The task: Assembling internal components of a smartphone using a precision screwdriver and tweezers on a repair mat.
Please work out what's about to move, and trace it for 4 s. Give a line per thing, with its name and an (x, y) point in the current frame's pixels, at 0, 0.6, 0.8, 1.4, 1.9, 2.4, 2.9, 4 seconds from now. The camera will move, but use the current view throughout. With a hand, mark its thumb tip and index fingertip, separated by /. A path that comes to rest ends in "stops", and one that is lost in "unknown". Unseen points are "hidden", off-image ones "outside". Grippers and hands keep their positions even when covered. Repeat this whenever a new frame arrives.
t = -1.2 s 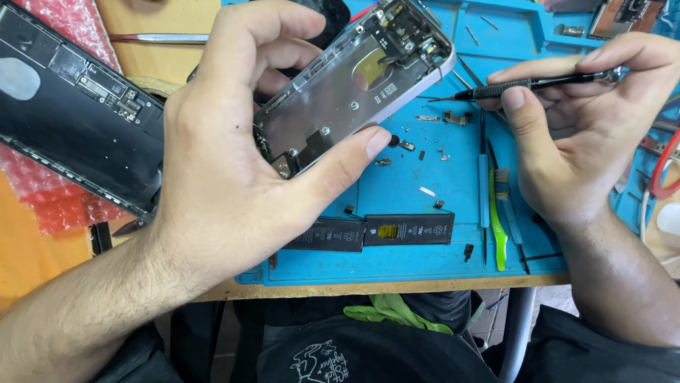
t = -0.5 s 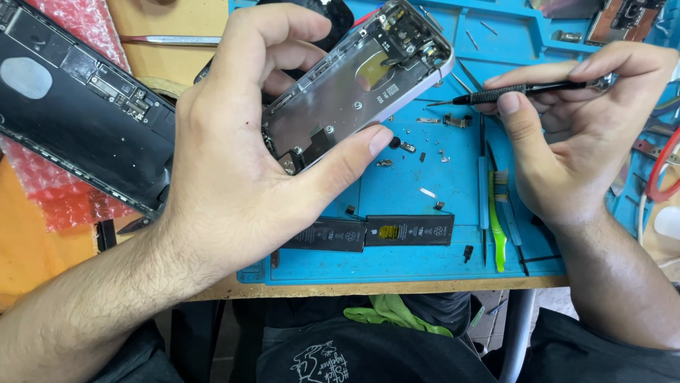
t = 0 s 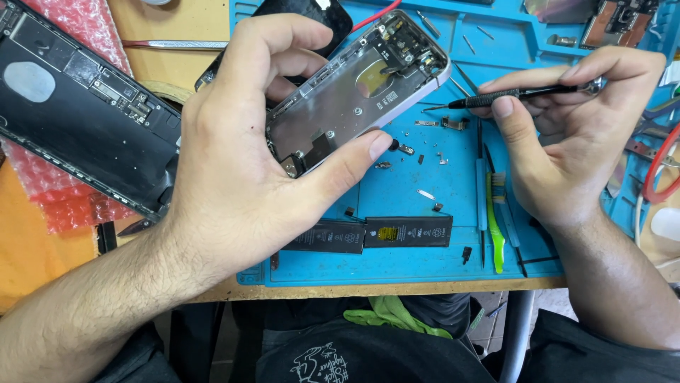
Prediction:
silver smartphone housing: (354, 101) (352, 104) (351, 109) (374, 182) (385, 183) (386, 182) (383, 185) (379, 186)
black precision screwdriver: (517, 95) (528, 131) (541, 144) (560, 163) (548, 169) (545, 174) (538, 185) (532, 203)
left hand: (381, 142)/(318, 44) (379, 142)/(313, 42) (377, 148)/(316, 46) (398, 216)/(398, 130) (404, 226)/(397, 145) (404, 226)/(404, 135) stops
right hand: (504, 91)/(573, 84) (517, 132)/(601, 117) (529, 147)/(614, 135) (574, 172)/(652, 175) (557, 177)/(631, 181) (550, 180)/(626, 191) (523, 194)/(605, 212) (510, 196)/(504, 178)

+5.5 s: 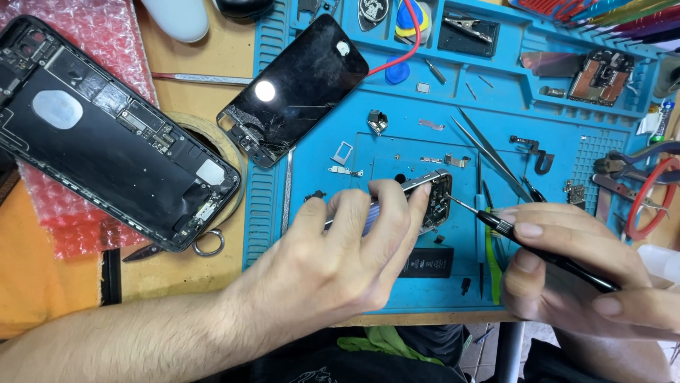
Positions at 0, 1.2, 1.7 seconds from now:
silver smartphone housing: (382, 212) (395, 228) (391, 252)
black precision screwdriver: (537, 246) (531, 169) (489, 202)
left hand: (391, 211)/(428, 183) (400, 231)/(440, 202) (402, 254)/(422, 224)
right hand: (527, 246)/(525, 225) (516, 184)/(570, 158) (466, 216)/(460, 184)

